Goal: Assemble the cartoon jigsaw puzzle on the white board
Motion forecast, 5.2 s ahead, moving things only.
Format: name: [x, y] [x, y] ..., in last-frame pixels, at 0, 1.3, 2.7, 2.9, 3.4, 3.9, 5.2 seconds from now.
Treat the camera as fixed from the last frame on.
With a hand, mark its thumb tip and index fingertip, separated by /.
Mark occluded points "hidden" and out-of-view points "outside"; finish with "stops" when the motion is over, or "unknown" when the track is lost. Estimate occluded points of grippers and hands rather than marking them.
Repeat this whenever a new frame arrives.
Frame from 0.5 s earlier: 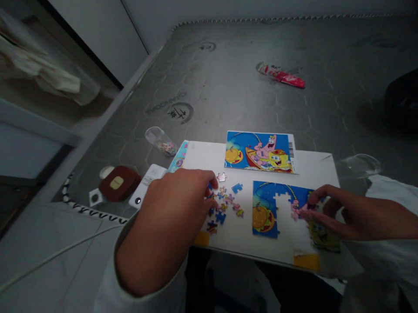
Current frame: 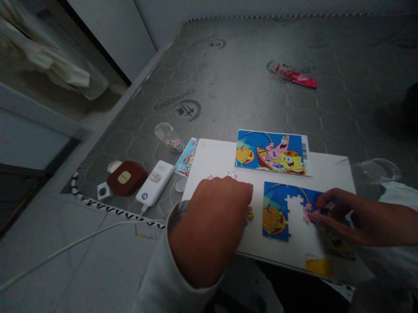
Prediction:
pink and yellow jigsaw piece: [250, 213] hidden [316, 220] stops
left hand: [241, 213]/[242, 207] [310, 220]/[318, 226] [314, 214]/[306, 215] [310, 214]/[301, 215] [313, 219]/[306, 217] [303, 207]/[297, 204] [220, 188]/[221, 190]
right hand: [312, 215]/[319, 210] [318, 218]/[324, 211] [312, 222]/[314, 213] [311, 220]/[313, 212] [311, 221]/[314, 212] [312, 221]/[314, 213] [324, 218]/[325, 216]

